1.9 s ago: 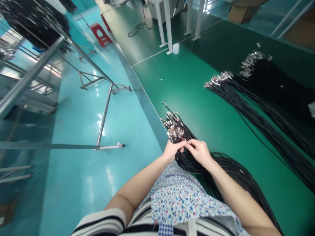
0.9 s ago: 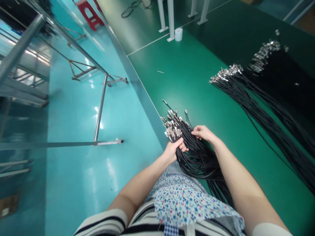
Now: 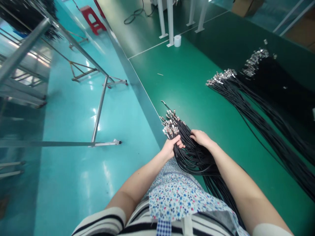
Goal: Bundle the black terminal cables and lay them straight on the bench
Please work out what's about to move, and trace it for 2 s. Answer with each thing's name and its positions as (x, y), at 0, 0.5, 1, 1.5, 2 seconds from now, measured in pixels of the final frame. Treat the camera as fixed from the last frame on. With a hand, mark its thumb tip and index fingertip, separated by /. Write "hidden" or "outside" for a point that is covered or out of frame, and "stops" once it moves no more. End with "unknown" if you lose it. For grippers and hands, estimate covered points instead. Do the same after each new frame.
small bundle of black terminal cables: (188, 164) (195, 163) (224, 165) (290, 173) outside
left hand: (181, 136)/(178, 141) (203, 141)/(199, 137) (259, 141)/(250, 139) (309, 102)/(303, 111) unknown
right hand: (191, 136)/(191, 135) (207, 144)/(205, 142) (241, 160)/(239, 151) (214, 180)/(220, 169) (215, 149)/(212, 147)

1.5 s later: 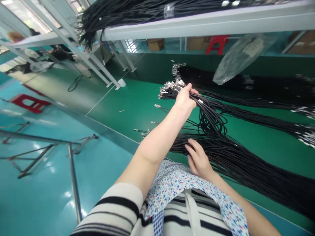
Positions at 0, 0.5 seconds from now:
small bundle of black terminal cables: (212, 118) (246, 112)
left hand: (190, 83)/(189, 88) (233, 42)/(230, 51)
right hand: (191, 155)/(185, 144) (186, 135)/(186, 136)

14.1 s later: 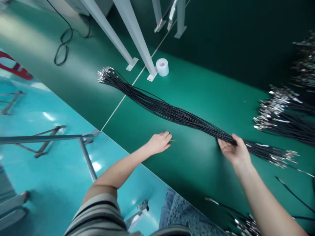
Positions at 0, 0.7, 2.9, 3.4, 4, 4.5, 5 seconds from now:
thin pale stick: (173, 140) (176, 89) hidden hidden (182, 93) stops
left hand: (170, 144)/(170, 139) (175, 91)/(177, 82) outside outside outside outside outside
right hand: (231, 136)/(231, 135) (261, 205)/(251, 196) unknown

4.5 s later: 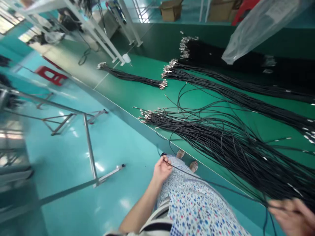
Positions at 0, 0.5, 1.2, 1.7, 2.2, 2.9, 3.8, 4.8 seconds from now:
large bundle of black terminal cables: (226, 149) (226, 149) (219, 137) (202, 133) (203, 133) (207, 138) (204, 139) (196, 134)
single black terminal cable: (214, 184) (213, 173) hidden hidden hidden hidden hidden hidden
left hand: (164, 156)/(165, 157) (173, 138)/(174, 141) (168, 119)/(164, 120) (163, 118)/(159, 119) (166, 115)/(159, 114) (170, 116)/(169, 117) (167, 119)/(165, 119) (171, 108)/(168, 102)

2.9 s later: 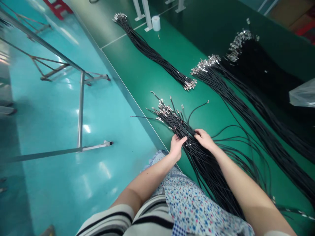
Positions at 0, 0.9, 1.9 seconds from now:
large bundle of black terminal cables: (214, 174) (211, 174) (213, 182)
left hand: (187, 136)/(183, 132) (181, 135)/(178, 132) (203, 144)/(199, 130)
right hand: (194, 134)/(192, 130) (209, 126)/(209, 131) (190, 129)/(186, 125)

